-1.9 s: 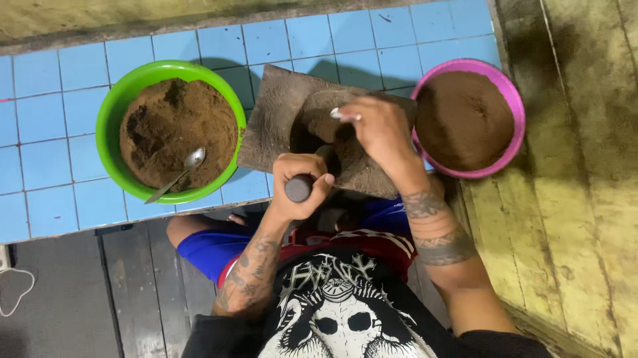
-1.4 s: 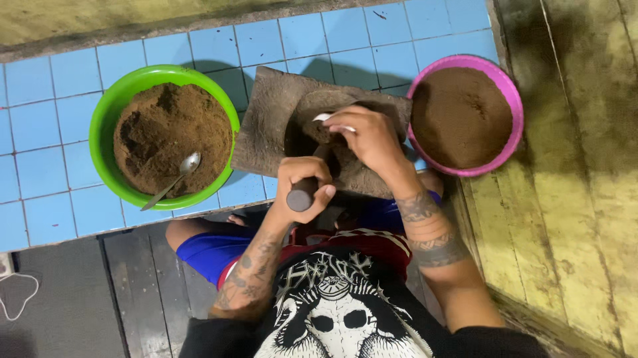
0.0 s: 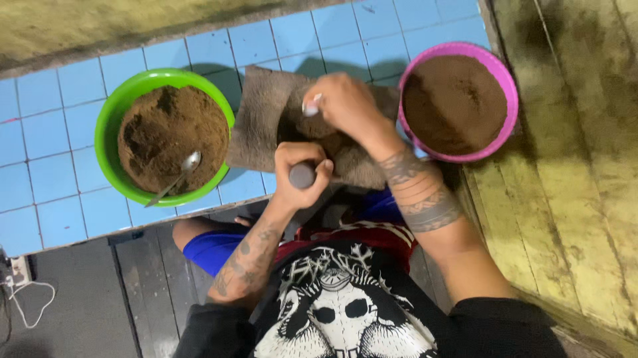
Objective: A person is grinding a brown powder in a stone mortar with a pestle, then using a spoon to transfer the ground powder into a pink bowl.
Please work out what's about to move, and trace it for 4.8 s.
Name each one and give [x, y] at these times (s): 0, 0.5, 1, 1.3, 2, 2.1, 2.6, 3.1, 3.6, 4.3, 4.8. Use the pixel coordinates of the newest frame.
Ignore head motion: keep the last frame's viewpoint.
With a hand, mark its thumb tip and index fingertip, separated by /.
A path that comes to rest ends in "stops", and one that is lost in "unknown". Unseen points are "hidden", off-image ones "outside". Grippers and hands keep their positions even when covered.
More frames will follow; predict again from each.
dark pestle: [306, 167] [299, 159] [296, 169] [298, 169] [281, 160] [279, 161] [260, 133] [258, 130] [265, 128] stops
white plastic spoon: [314, 103] [341, 94] [328, 104] [320, 114] [334, 112] [342, 111] [353, 122] [354, 124] [412, 130] [492, 115] [487, 106]
left hand: [332, 159]/[318, 178] [320, 156]/[305, 174] [312, 176]/[301, 194] [312, 179]/[302, 194] [293, 153]/[295, 167] [282, 148]/[286, 162] [242, 115]/[229, 118] [239, 144]/[199, 135] [372, 124]/[358, 83] [468, 111]/[445, 86] [457, 119]/[439, 97]
right hand: [313, 101]/[308, 106] [335, 97]/[344, 107] [323, 106]/[323, 113] [318, 106]/[314, 111] [339, 106]/[335, 110] [350, 105]/[344, 107] [363, 118]/[355, 118] [366, 121]/[357, 121] [428, 130]/[417, 126] [500, 122]/[498, 114] [488, 119]/[494, 106]

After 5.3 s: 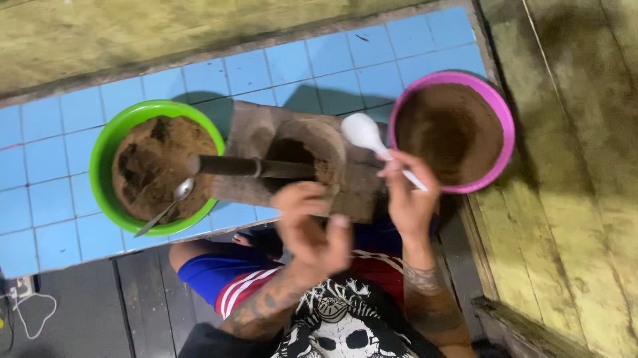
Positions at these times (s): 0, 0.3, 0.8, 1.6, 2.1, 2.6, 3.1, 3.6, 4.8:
dark pestle: [254, 167] [254, 167] [266, 185] [281, 200] [274, 201] [277, 200] [276, 202] [288, 208] [295, 204]
white plastic spoon: [383, 151] [335, 155] [334, 155] [341, 164] [335, 154] [337, 150] [323, 154] [323, 156] [292, 151]
left hand: [345, 217]/[325, 206] [247, 181]/[215, 164] [293, 180]/[288, 170] [304, 199]/[287, 218] [295, 204]/[282, 225] [297, 208]/[285, 226] [292, 204]/[285, 219] [315, 213]/[293, 229] [320, 223]/[307, 234]
right hand: [392, 162]/[390, 151] [341, 158]/[335, 154] [341, 158]/[334, 152] [342, 159]/[337, 160] [336, 149]/[339, 152] [337, 150]/[335, 151] [318, 152]/[319, 152] [321, 152]/[325, 147] [300, 152]/[290, 155]

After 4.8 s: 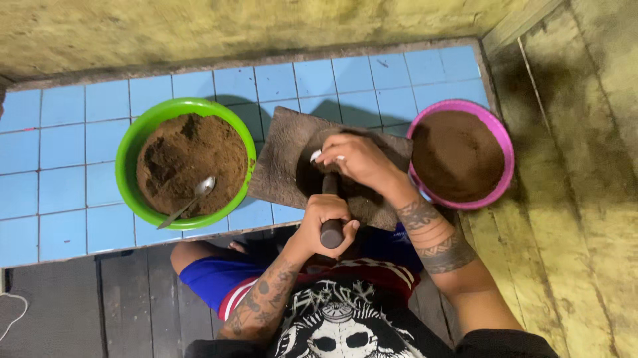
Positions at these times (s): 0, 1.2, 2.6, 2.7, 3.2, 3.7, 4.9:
dark pestle: [331, 204] [326, 222] [317, 205] [316, 205] [306, 197] [306, 193] [310, 194]
white plastic spoon: [324, 156] [367, 146] [338, 155] [338, 155] [352, 157] [378, 174] [490, 162]
left hand: [356, 222]/[340, 233] [342, 251]/[322, 270] [338, 203]/[330, 219] [337, 202]/[329, 217] [305, 175]/[312, 189] [302, 178]/[266, 177] [435, 155]/[452, 146]
right hand: [331, 158]/[321, 160] [359, 146]/[367, 165] [333, 147]/[334, 149] [338, 149]/[334, 150] [367, 151]/[356, 151] [394, 174]/[380, 169] [487, 167]/[489, 156]

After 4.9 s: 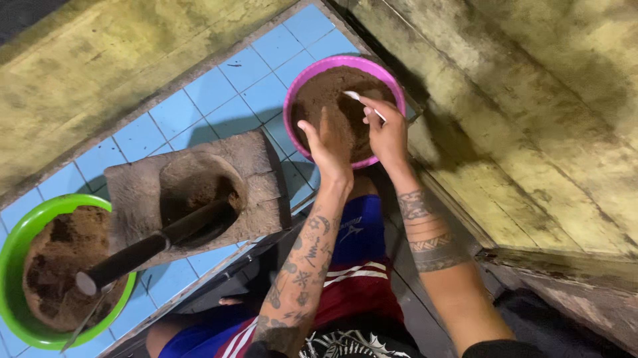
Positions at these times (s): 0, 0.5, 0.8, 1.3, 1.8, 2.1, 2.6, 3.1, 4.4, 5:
dark pestle: [159, 242] [159, 242] [159, 242] [152, 245] [160, 240] [154, 246] [161, 241] [136, 264] [179, 260] [176, 257]
white plastic spoon: [365, 102] [296, 128] [220, 180] [221, 176] [204, 178] [196, 186] [213, 184] [216, 165] [209, 181] [216, 168]
left hand: [297, 127]/[323, 107] [221, 285]/[202, 264] [114, 253]/[58, 289] [130, 221]/[152, 242] [156, 221]/[174, 240] [143, 232]/[160, 252] [149, 229]/[164, 250] [120, 261]/[139, 280] [186, 272]/[187, 284] [178, 261]/[183, 276]
right hand: [367, 108]/[360, 97] [313, 127]/[304, 122] [219, 180]/[219, 176] [219, 172]/[222, 172] [207, 171]/[203, 175] [194, 182]/[201, 190] [205, 177]/[216, 178] [215, 162]/[217, 162] [206, 171]/[203, 176] [218, 151]/[217, 155]

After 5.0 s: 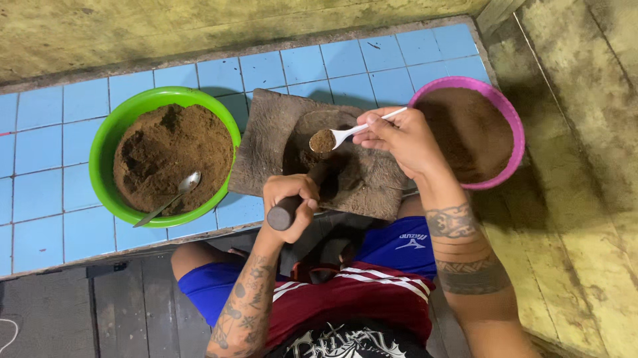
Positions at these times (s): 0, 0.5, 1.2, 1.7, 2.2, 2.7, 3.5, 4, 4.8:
dark pestle: [300, 193] [291, 179] [281, 134] [281, 134] [281, 134] [281, 134] [297, 164] [320, 200] [316, 179]
white plastic spoon: [354, 130] [379, 126] [516, 145] [522, 142] [515, 134] [502, 124] [374, 125] [313, 145] [323, 121]
left hand: [316, 198]/[307, 213] [296, 164]/[294, 174] [358, 206]/[331, 199] [518, 76]/[483, 66] [519, 73]/[488, 75] [441, 91]/[419, 41] [291, 139]/[289, 175] [348, 233]/[320, 250] [339, 194]/[312, 211]
right hand: [368, 117]/[359, 120] [398, 117]/[387, 117] [541, 146]/[529, 141] [536, 146]/[529, 141] [514, 139]/[512, 127] [524, 128]/[507, 124] [383, 117]/[375, 119] [309, 135]/[308, 143] [319, 107]/[322, 116]

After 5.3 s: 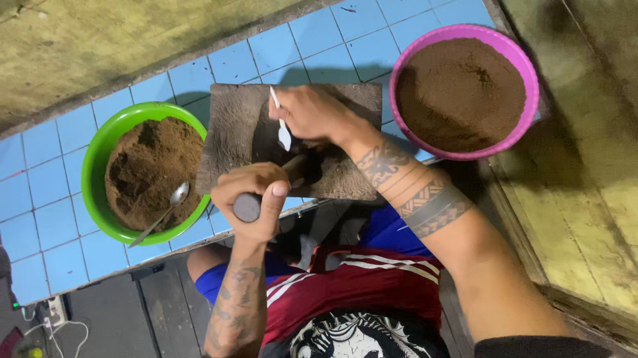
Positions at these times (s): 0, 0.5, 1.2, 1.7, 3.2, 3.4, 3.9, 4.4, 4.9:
dark pestle: [274, 184] [273, 197] [259, 160] [254, 170] [230, 155] [235, 150] stops
white plastic spoon: [280, 120] [280, 125] [288, 116] hidden [315, 114] [324, 111] [344, 115] [462, 112] [543, 90]
left hand: [286, 181]/[271, 206] [269, 234]/[254, 250] [266, 141]/[257, 174] [255, 154]/[254, 182] [200, 124]/[199, 137] [214, 123]/[207, 131] [192, 149]/[146, 170] [365, 110]/[327, 71] [463, 51]/[459, 33]
right hand: [263, 111]/[280, 115] [289, 117]/[280, 120] [286, 103]/[285, 113] [324, 145]/[331, 155] [324, 106]/[316, 105] [334, 103]/[325, 103] [361, 109]/[348, 110] [489, 111]/[467, 108] [570, 94]/[549, 90]

